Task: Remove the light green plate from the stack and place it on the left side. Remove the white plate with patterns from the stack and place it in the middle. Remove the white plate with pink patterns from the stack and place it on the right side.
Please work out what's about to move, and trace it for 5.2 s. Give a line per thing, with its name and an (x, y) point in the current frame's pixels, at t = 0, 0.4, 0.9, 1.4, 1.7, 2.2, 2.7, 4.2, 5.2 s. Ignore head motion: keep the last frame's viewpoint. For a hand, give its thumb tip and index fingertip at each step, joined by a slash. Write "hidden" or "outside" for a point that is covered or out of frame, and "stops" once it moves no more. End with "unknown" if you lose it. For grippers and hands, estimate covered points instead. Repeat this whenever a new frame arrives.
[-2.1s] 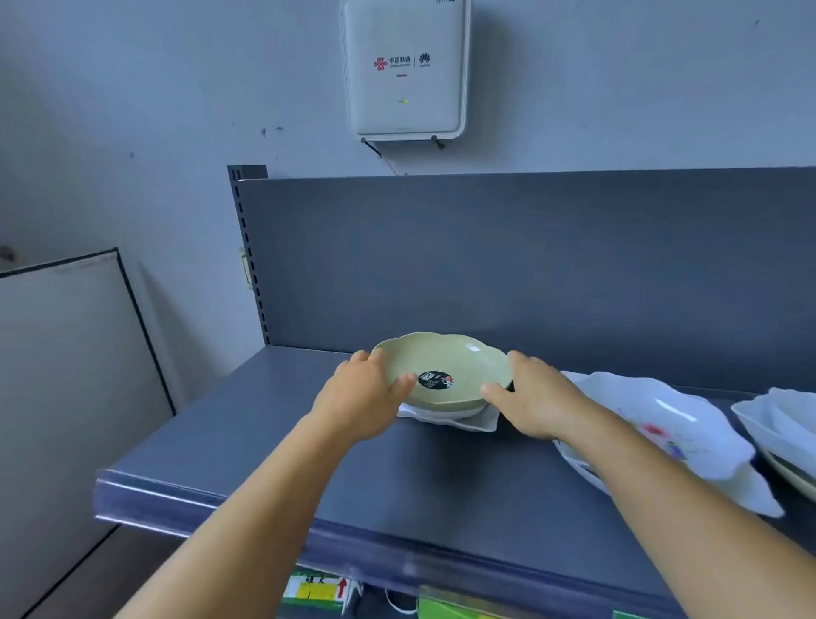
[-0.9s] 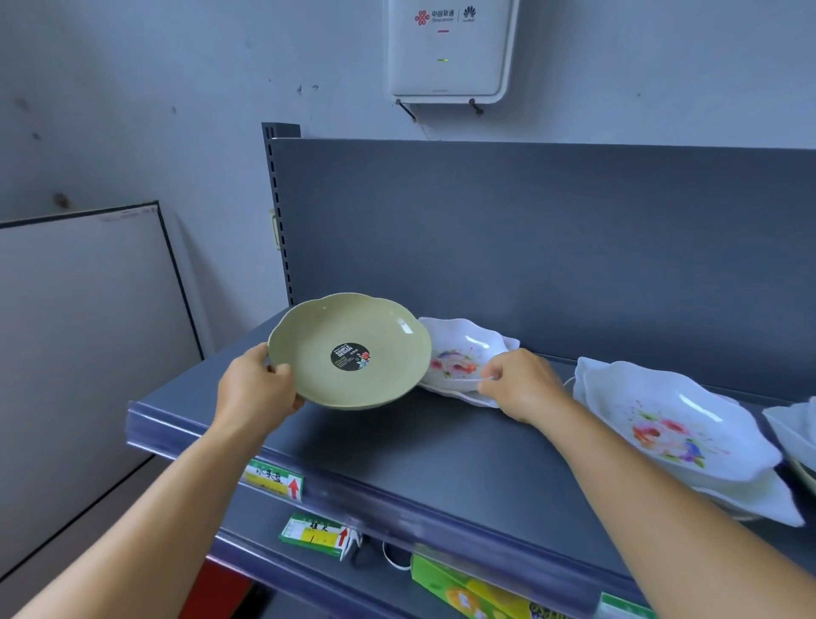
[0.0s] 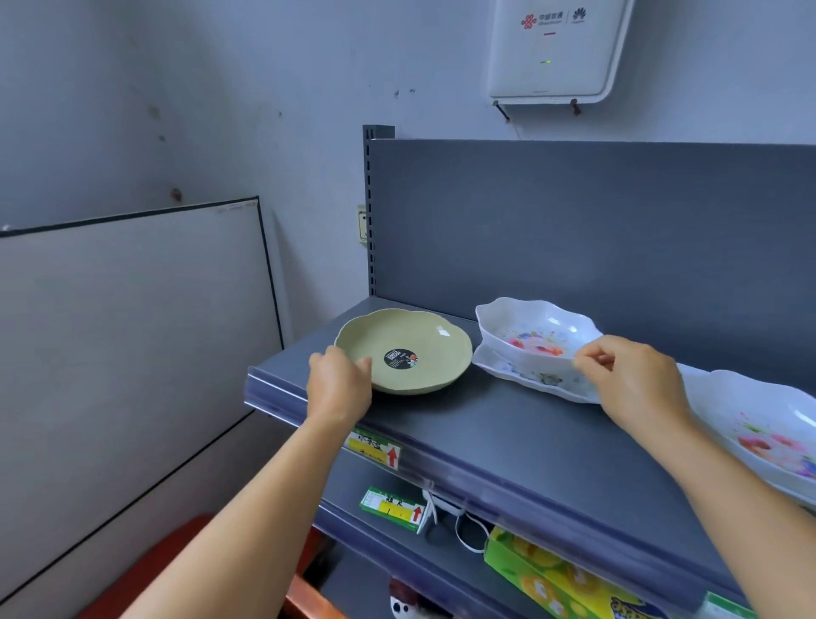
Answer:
white scalloped bowl with colorful flowers: (538, 336) (519, 341) (686, 365) outside outside outside outside (602, 452) (662, 460)
white scalloped bowl with colorful flowers: (762, 431) (762, 431) (762, 431) (762, 431) (762, 431) (808, 489) (814, 490) (603, 515) (677, 527)
left hand: (356, 355)/(343, 370) (430, 347)/(411, 331) (586, 366)/(592, 387) (710, 400)/(716, 420) (705, 408)/(712, 424) (715, 408)/(711, 414) (704, 413)/(695, 409) (500, 436)/(476, 442) (697, 437)/(691, 434)
right hand: (585, 357)/(578, 365) (571, 374)/(560, 378) (749, 428)/(741, 400) outside outside outside outside (617, 451)/(636, 480) outside

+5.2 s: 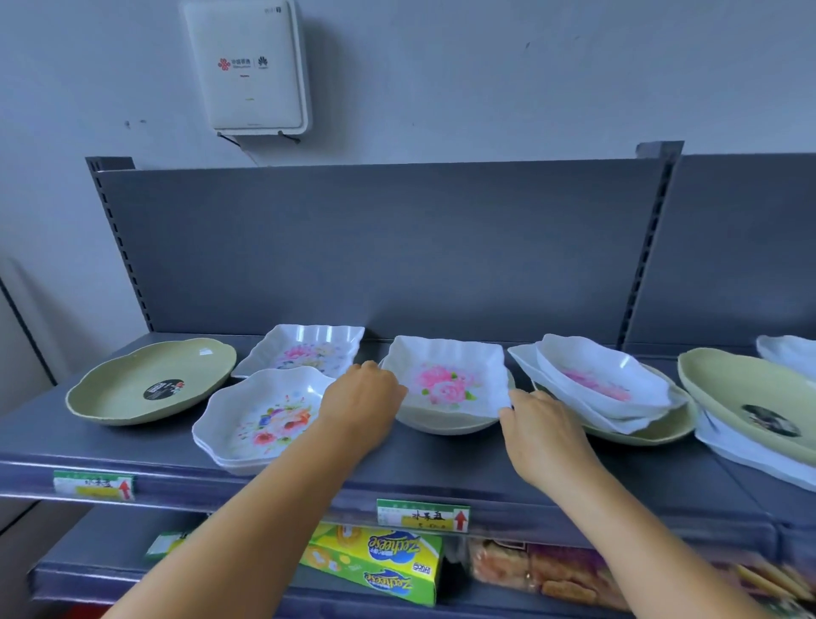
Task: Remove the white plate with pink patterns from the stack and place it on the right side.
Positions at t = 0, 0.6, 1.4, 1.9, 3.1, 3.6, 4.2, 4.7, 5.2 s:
white square plate with pastel flowers: (302, 351) (302, 351) (302, 351) (302, 351) (375, 382) (418, 386) hidden hidden hidden
white square plate with pink roses: (446, 379) (432, 354) (363, 350) (267, 312) (374, 369) (421, 360) stops
grayish white scalloped plate: (446, 421) (446, 421) (438, 382) (411, 315) (405, 330) (427, 317) (253, 315) (158, 363) (183, 375)
left hand: (376, 387)/(384, 386) (366, 375)/(369, 383) (281, 363)/(288, 377) (190, 330)/(198, 339) (318, 361)/(307, 360) (340, 329)/(367, 337) (156, 341)/(169, 355) (55, 399)/(49, 414) (86, 402)/(76, 416)
right hand: (516, 405)/(519, 426) (508, 387)/(523, 406) (493, 408)/(482, 411) (462, 348)/(450, 350) (454, 357)/(440, 358) (485, 356)/(471, 352) (310, 330)/(313, 309) (217, 364)/(218, 367) (242, 370)/(239, 374)

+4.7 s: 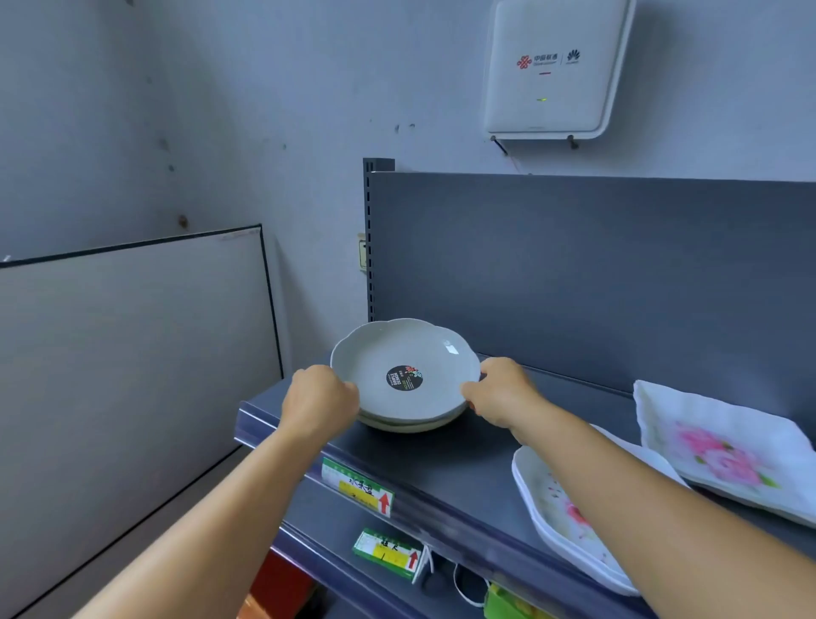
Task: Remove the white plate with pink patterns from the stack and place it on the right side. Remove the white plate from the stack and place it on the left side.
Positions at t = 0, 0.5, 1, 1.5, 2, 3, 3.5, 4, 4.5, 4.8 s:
grayish white scalloped plate: (405, 369) (423, 386) (441, 383) stops
white scalloped bowl with pink and orange flowers: outside outside outside outside outside outside outside outside outside (739, 470)
left hand: (332, 388)/(332, 404) (352, 395)/(349, 411) (502, 393)/(480, 376) outside outside outside outside outside (755, 475)/(796, 497) (609, 466)/(645, 482)
right hand: (472, 389)/(472, 392) (493, 401)/(499, 409) (572, 405)/(572, 386) outside outside outside outside outside outside outside

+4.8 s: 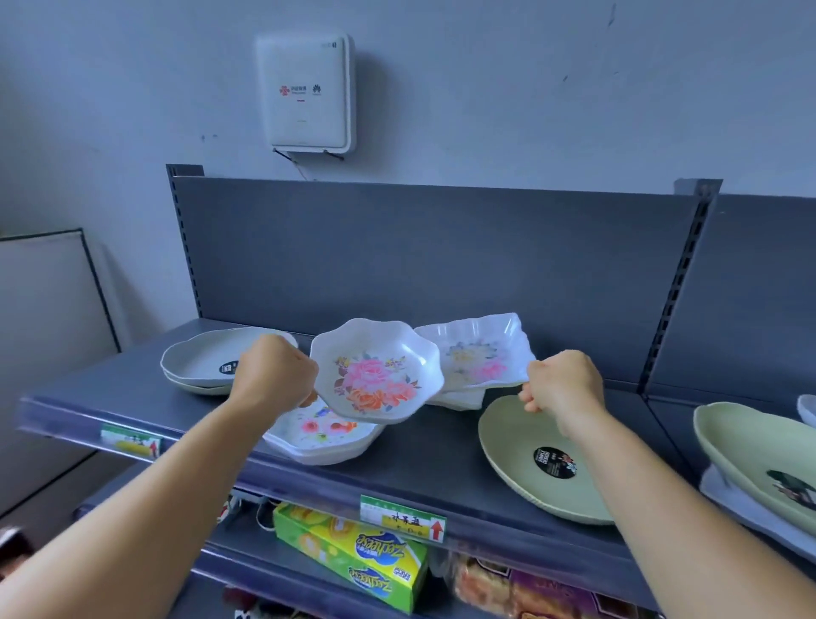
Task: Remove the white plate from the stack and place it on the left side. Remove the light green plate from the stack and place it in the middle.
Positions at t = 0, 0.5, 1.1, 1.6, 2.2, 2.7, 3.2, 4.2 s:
white scalloped bowl with pink and orange flowers: (376, 370) (326, 399) (329, 409) stops
white square plate with pastel flowers: (474, 354) (439, 368) stops
light green scalloped plate: (556, 459) (556, 459) (556, 459) (556, 459) (571, 457) (609, 472) (613, 475) (618, 555)
light green scalloped plate: (765, 462) (765, 462) (765, 462) (765, 462) (765, 462) outside (801, 476) (591, 474)
left hand: (290, 379)/(300, 382) (248, 394)/(248, 399) (351, 386)/(351, 379) (498, 424)/(497, 406) (493, 438)/(496, 427) (516, 452)/(520, 450) (510, 462)/(514, 472) (496, 461)/(495, 476)
right hand: (547, 377)/(529, 385) (500, 394)/(490, 396) (465, 394)/(474, 405) (571, 447)/(589, 410) (733, 479)/(731, 455) outside outside (708, 494)/(721, 529)

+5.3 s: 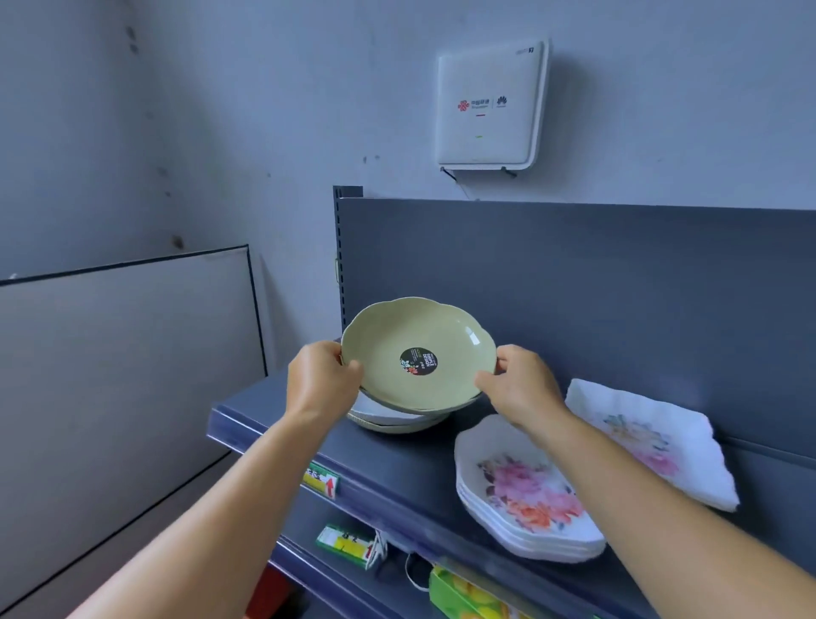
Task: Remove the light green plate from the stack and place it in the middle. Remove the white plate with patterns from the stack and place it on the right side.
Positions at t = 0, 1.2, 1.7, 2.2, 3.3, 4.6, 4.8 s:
light green scalloped plate: (418, 408) (401, 414) hidden hidden hidden hidden hidden
light green scalloped plate: (418, 354) (391, 371) stops
white scalloped bowl with colorful flowers: outside outside outside outside outside (594, 453) (537, 458)
white square plate with pastel flowers: hidden hidden hidden hidden outside (766, 453) (706, 434)
left hand: (342, 368)/(342, 381) (534, 424)/(515, 411) outside outside outside (487, 462)/(508, 467) (438, 455)/(453, 465)
right hand: (484, 376)/(489, 378) (568, 435)/(574, 427) outside outside unknown

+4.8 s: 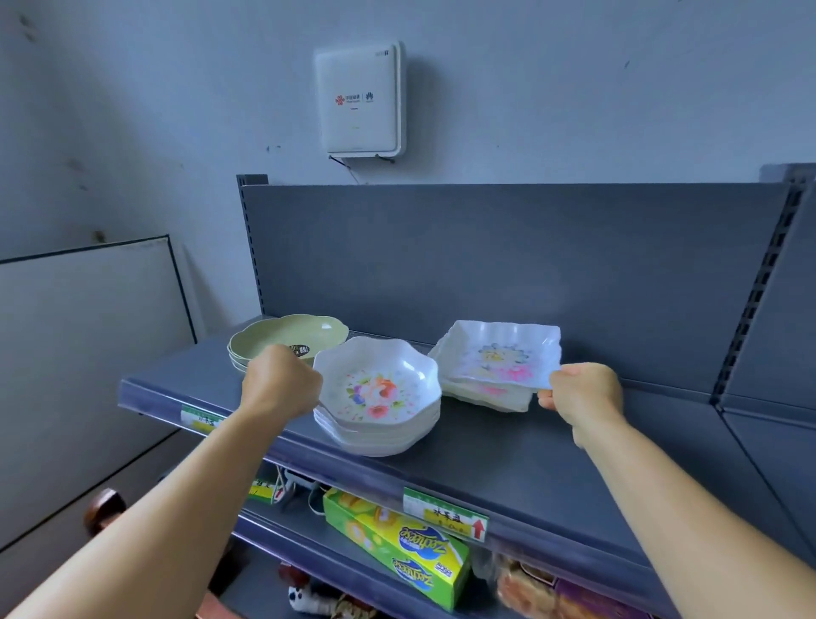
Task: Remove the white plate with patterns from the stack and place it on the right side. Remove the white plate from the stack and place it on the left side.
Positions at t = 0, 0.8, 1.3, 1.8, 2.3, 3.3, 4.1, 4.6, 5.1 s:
white scalloped bowl with colorful flowers: (376, 384) (393, 395) (449, 372) stops
white square plate with pastel flowers: (500, 355) (499, 371) (592, 405) (627, 416) stops
white scalloped bowl with colorful flowers: outside outside outside outside outside outside outside outside (759, 446)
grayish white scalloped plate: outside outside outside outside outside outside outside outside (795, 505)
left hand: (292, 386)/(300, 391) (312, 411)/(319, 412) (386, 382)/(388, 382) (550, 418)/(540, 409) outside outside outside outside (649, 441)/(674, 444)
right hand: (569, 392)/(550, 391) (561, 409)/(554, 408) (696, 466)/(673, 457) (738, 463)/(744, 451) outside outside outside outside outside

